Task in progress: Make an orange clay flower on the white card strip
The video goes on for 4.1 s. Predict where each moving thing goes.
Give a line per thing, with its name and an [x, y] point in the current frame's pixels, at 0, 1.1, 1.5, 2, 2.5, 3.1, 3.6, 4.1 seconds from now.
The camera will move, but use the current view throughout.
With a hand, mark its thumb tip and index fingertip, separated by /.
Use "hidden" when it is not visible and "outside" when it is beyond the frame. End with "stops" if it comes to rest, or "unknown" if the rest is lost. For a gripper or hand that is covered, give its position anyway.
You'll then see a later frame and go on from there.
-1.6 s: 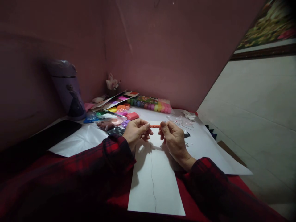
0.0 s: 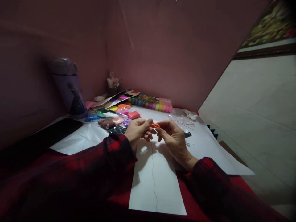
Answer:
small piece of orange clay: [155, 125] [159, 131] [157, 128] [157, 126] [156, 127] [159, 129] [158, 126] [156, 124]
left hand: [158, 121]/[155, 128] [164, 133]/[164, 128] [161, 127]/[154, 127] [159, 123]/[155, 128] [160, 125]/[154, 129] [164, 132]/[160, 126] [163, 129]/[157, 132] [159, 124]/[157, 128]
right hand: [156, 128]/[157, 126] [161, 122]/[161, 141] [162, 123]/[158, 128] [157, 128]/[157, 125] [155, 129]/[156, 127] [163, 122]/[159, 134] [167, 122]/[159, 126] [157, 127]/[156, 126]

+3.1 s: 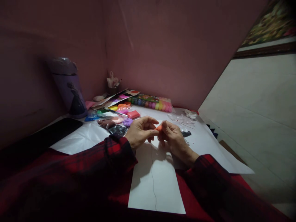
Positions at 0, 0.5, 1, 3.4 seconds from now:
small piece of orange clay: [159, 128] [157, 126] [155, 124] [150, 126]
left hand: [164, 132]/[160, 125] [163, 129]/[157, 131] [159, 123]/[157, 128] [153, 123]/[150, 126]
right hand: [163, 121]/[159, 133] [167, 121]/[159, 125] [157, 126]/[156, 125] unknown

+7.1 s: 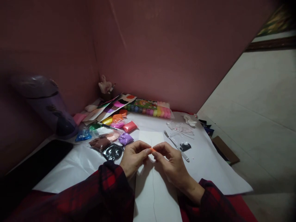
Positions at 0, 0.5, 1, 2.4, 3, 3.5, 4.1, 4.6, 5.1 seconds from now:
small piece of orange clay: [153, 150] [154, 151] [152, 151] [153, 152] [157, 153] [156, 155] [159, 150] [162, 154] [163, 144]
left hand: [154, 149]/[151, 150] [157, 152]/[152, 151] [155, 154]/[154, 150] [156, 148]/[152, 153] [155, 155]/[157, 156] [158, 157]/[158, 154] [158, 156]/[154, 146] [156, 154]/[154, 146] [153, 147]/[152, 148]
right hand: [154, 151]/[154, 153] [155, 148]/[156, 149] [153, 152]/[155, 155] [156, 155]/[153, 154] [156, 149]/[156, 150] [157, 146]/[157, 155] [159, 154]/[158, 153] [161, 159]/[160, 156] [166, 145]/[164, 142]

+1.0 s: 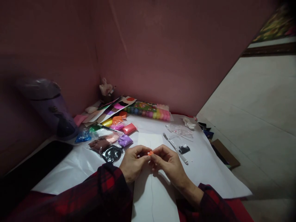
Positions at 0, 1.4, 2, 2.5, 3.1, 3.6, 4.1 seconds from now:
small piece of orange clay: [151, 153] [152, 154] [156, 155] [155, 157] [158, 152] [161, 156] [162, 146]
left hand: [154, 156]/[153, 152] [155, 150]/[151, 155] [154, 157]/[156, 158] [157, 159]/[157, 156] [157, 157]/[153, 148] [155, 156]/[153, 148] [152, 149]/[151, 150]
right hand: [152, 154]/[154, 157] [155, 157]/[152, 156] [155, 151]/[155, 152] [156, 148]/[156, 157] [157, 156]/[157, 155] [160, 160]/[159, 158] [165, 147]/[162, 144]

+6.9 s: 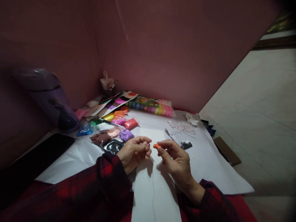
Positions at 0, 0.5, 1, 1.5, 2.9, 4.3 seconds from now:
left hand: [151, 144]/[150, 142] [152, 142]/[152, 142] [158, 148]/[154, 149] [157, 146]/[152, 144] [159, 147]/[153, 151] [158, 148]/[155, 148]

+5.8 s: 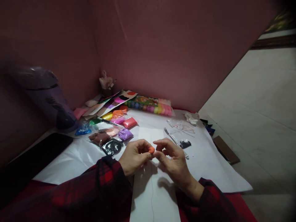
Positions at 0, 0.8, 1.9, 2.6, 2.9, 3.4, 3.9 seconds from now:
left hand: [158, 154]/[152, 153] [157, 147]/[152, 149] [158, 151]/[153, 151] [155, 144]/[152, 151] [156, 145]/[153, 152] [157, 148]/[153, 147] [156, 145]/[152, 148]
right hand: [154, 150]/[154, 145] [155, 149]/[154, 148] [164, 143]/[159, 148] [154, 151]/[152, 143] [155, 151]/[150, 144] [156, 150]/[153, 149] [155, 151]/[152, 151]

